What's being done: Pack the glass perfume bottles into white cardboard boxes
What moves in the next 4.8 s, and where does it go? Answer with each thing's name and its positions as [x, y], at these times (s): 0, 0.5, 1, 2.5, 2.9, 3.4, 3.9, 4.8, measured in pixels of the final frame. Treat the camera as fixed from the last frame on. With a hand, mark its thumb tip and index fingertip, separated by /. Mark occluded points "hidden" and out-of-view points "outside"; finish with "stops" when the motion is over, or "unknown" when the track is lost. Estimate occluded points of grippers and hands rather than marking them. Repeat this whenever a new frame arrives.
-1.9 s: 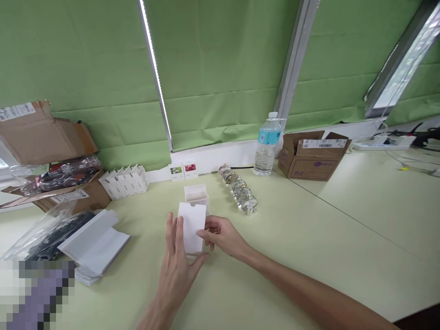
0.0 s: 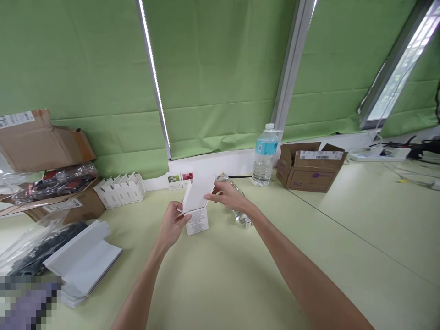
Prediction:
white cardboard insert: [198, 191] [196, 192] [194, 199] [193, 208] [196, 208] hidden hidden hidden
left hand: [191, 214]/[183, 211] [189, 213]/[185, 207] [189, 214]/[186, 210] [188, 217]/[190, 213] [187, 216]/[179, 201] [178, 229]/[177, 237] [185, 239]/[182, 241] [188, 241]/[186, 245]
right hand: [206, 196]/[205, 194] [204, 198]/[206, 197] [203, 191]/[199, 189] [199, 209]/[199, 204] [209, 194]/[206, 193] [242, 197]/[237, 203] [254, 216]/[249, 206] [249, 229]/[244, 218]

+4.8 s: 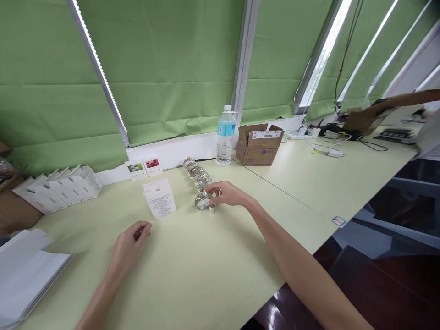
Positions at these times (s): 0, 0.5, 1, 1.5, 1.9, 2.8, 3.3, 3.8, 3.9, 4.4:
round glass perfume bottle: [203, 202] [195, 209] [194, 208] [190, 212] stops
small spray nozzle: hidden hidden [218, 202] [212, 198] [190, 199] stops
left hand: [152, 227]/[151, 231] [174, 224]/[172, 222] [197, 215]/[193, 208] [192, 219]/[189, 213] stops
right hand: [211, 203]/[207, 195] [201, 210]/[198, 201] [225, 204]/[217, 200] [215, 200]/[213, 202] [194, 201]/[189, 199] [191, 207]/[184, 205] [191, 208]/[184, 207] [192, 208]/[184, 207] [192, 208]/[184, 207] [199, 196]/[192, 197]

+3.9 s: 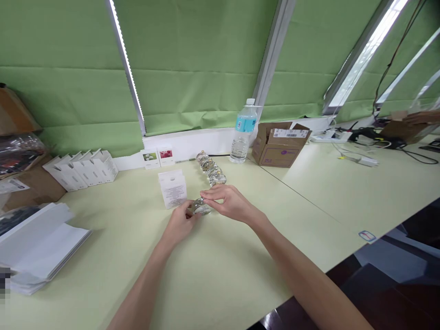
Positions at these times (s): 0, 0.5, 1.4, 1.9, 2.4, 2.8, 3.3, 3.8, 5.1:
white perfume box: [173, 190] [173, 190] [173, 190] [173, 190] [173, 190] [173, 190] [173, 190] [174, 190] [176, 208]
round glass perfume bottle: [201, 207] [202, 206] [202, 207] [201, 207] [202, 207] [201, 208] [202, 206] [202, 208] [172, 189]
clear perfume bottle cap: [223, 208] [223, 208] [208, 187] [201, 195] [202, 196] [202, 196] [203, 196] [203, 197] [181, 178]
left hand: [202, 214]/[201, 208] [202, 213]/[201, 207] [201, 214]/[201, 207] [201, 213]/[201, 207] [202, 213]/[201, 207] [201, 214]/[201, 207] [192, 201]/[187, 191] [166, 193]/[165, 186] [163, 206]/[167, 204]
right hand: [206, 201]/[198, 200] [215, 191]/[206, 190] [209, 188]/[208, 181] [203, 198]/[200, 197] [204, 196]/[200, 200] [203, 198]/[201, 200] [202, 208]/[205, 206] [201, 208]/[206, 207] [174, 193]/[178, 189]

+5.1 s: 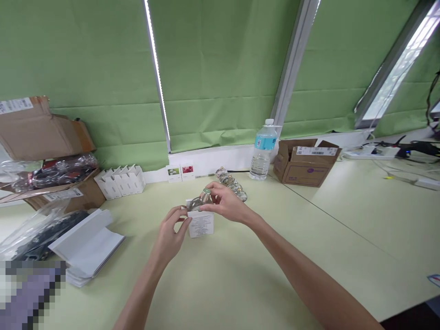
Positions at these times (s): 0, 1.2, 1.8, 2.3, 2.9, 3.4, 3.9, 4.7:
round glass perfume bottle: [198, 204] hidden hidden hidden [201, 212] hidden hidden hidden
left hand: [189, 220]/[192, 217] [192, 220]/[193, 217] [191, 220]/[194, 215] [191, 220]/[185, 206] [193, 221]/[195, 213] [192, 215]/[192, 211] [194, 212]/[196, 210] [193, 216]/[195, 209]
right hand: [201, 208]/[203, 205] [201, 209]/[208, 217] [198, 209]/[212, 219] [208, 215]/[202, 203] [214, 225]/[208, 212] [214, 213]/[212, 200] [210, 209]/[207, 199] [211, 211]/[207, 207]

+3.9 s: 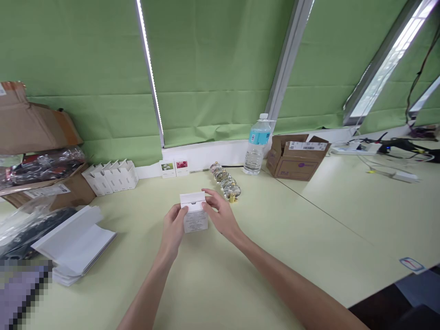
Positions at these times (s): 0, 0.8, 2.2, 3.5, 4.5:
white perfume box: [195, 215] [195, 218] [194, 217] [195, 218] [168, 179]
left hand: [188, 206]/[190, 204] [187, 210]/[189, 204] [188, 218]/[190, 207] [193, 225]/[192, 214] [172, 211]/[175, 217]
right hand: [204, 203]/[201, 193] [205, 205]/[201, 202] [208, 215]/[203, 204] [204, 226]/[201, 216] [174, 183]/[177, 179]

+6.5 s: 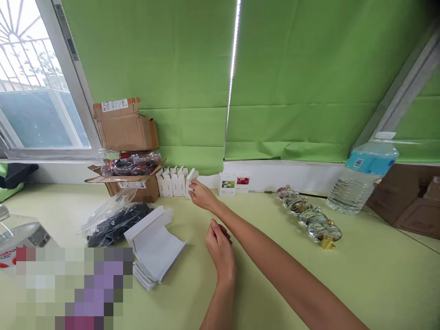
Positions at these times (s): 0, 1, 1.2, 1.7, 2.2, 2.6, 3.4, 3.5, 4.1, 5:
white perfume box: [191, 182] [251, 214] [245, 218] [252, 222] stops
white cardboard insert: [155, 243] [155, 243] [155, 243] [155, 243] [155, 243] [155, 243] [155, 231] [155, 229] [155, 238] [162, 240]
right hand: [190, 193]/[188, 190] [249, 230]/[245, 232] [258, 224]/[256, 232] [270, 235]/[261, 223] [282, 243]/[289, 250] [268, 265]/[279, 281] [260, 263]/[273, 274] stops

